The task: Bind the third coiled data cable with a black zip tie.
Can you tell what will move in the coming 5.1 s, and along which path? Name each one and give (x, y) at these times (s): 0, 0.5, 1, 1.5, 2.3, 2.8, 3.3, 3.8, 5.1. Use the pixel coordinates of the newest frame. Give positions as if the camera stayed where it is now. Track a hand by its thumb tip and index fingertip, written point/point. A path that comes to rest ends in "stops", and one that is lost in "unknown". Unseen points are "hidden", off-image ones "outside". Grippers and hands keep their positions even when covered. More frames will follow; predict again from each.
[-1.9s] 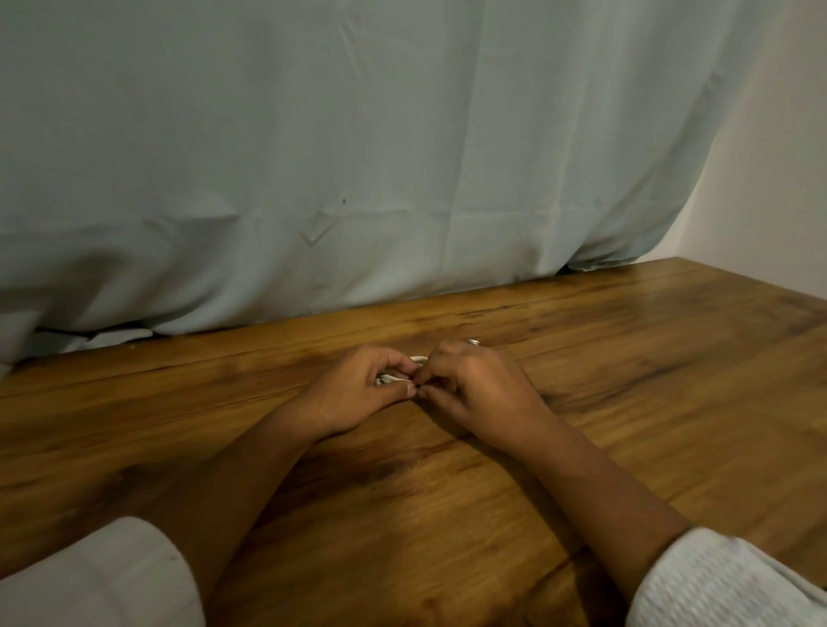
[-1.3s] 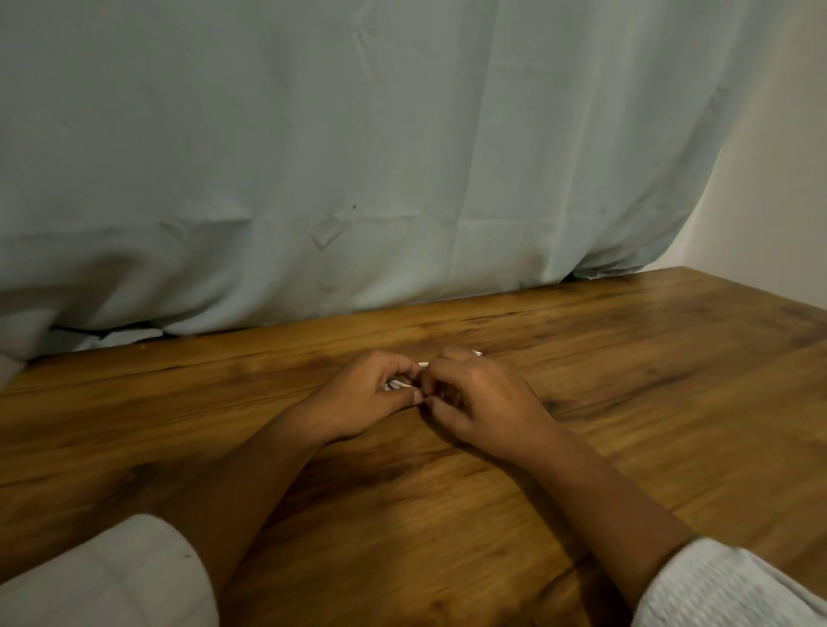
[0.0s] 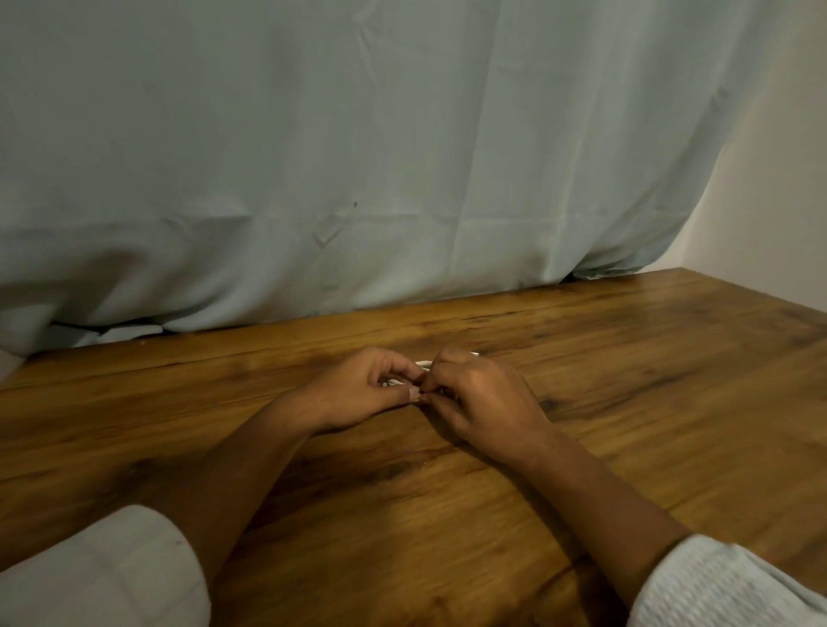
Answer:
coiled white data cable: (424, 375) (423, 369) (433, 377) (432, 369) (430, 378) (430, 373) (437, 369) (446, 366) (449, 347)
black zip tie: hidden (423, 369) (449, 377) (438, 368) (429, 374) (431, 360) (447, 341) (451, 338) (474, 347)
left hand: (415, 393)/(431, 386) (418, 385)/(426, 363) (433, 384)/(437, 377) (428, 365)/(431, 365) (421, 354)/(423, 365) (419, 340)/(420, 347) (416, 354)/(421, 341) (422, 361)/(428, 339) (421, 332)/(443, 333)
right hand: (425, 397)/(424, 391) (428, 380)/(427, 379) (452, 356)/(450, 358) (436, 380)/(436, 367) (430, 384)/(430, 380) (433, 371)/(434, 373) (456, 357)/(452, 353) (463, 358)/(460, 354) (456, 347)/(448, 383)

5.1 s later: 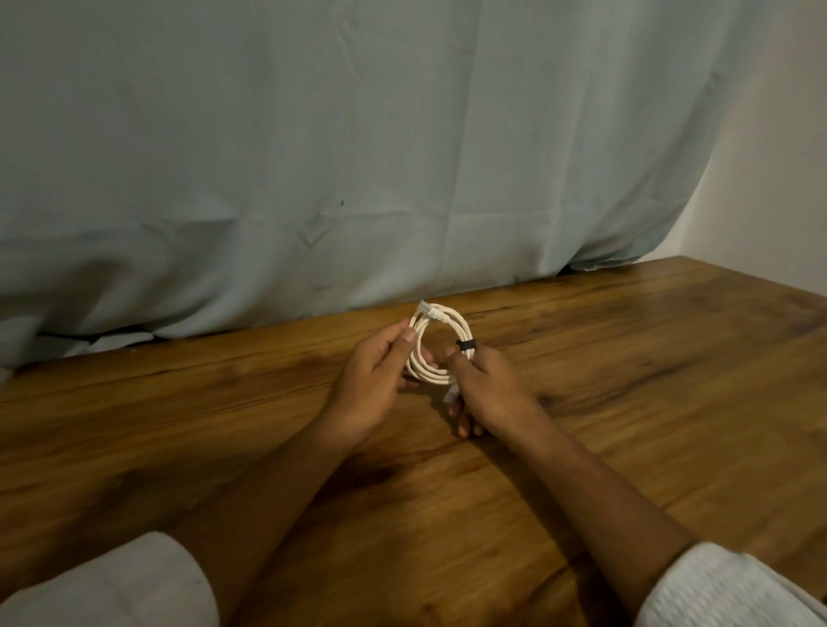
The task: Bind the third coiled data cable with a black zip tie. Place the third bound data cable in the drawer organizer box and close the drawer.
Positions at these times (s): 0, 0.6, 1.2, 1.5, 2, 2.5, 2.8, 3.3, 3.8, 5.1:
coiled white data cable: (439, 345) (413, 373) (420, 380) (482, 398) (785, 439) outside outside outside outside outside
black zip tie: (465, 345) (429, 395) (437, 407) (509, 428) outside outside outside outside outside outside
left hand: (410, 331)/(433, 331) (401, 328)/(423, 332) (402, 337)/(424, 353) (464, 365)/(475, 380) (713, 403)/(719, 396) outside outside outside outside unknown
right hand: (447, 346)/(440, 383) (422, 353)/(434, 349) (438, 356)/(437, 386) (501, 373)/(497, 401) (805, 435)/(805, 421) outside outside outside outside unknown

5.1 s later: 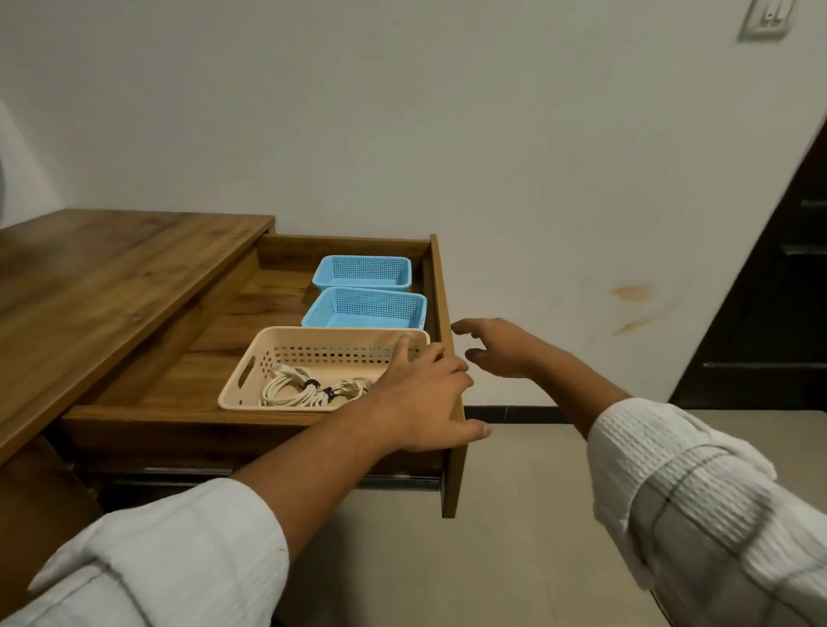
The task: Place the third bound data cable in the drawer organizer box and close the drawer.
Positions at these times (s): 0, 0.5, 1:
wooden drawer: (291, 343) (260, 344) (205, 337)
left hand: (492, 420)/(471, 379) (405, 417)/(406, 378) (220, 411)/(241, 369)
right hand: (471, 352)/(456, 323) (415, 353)/(400, 320) (285, 352)/(258, 318)

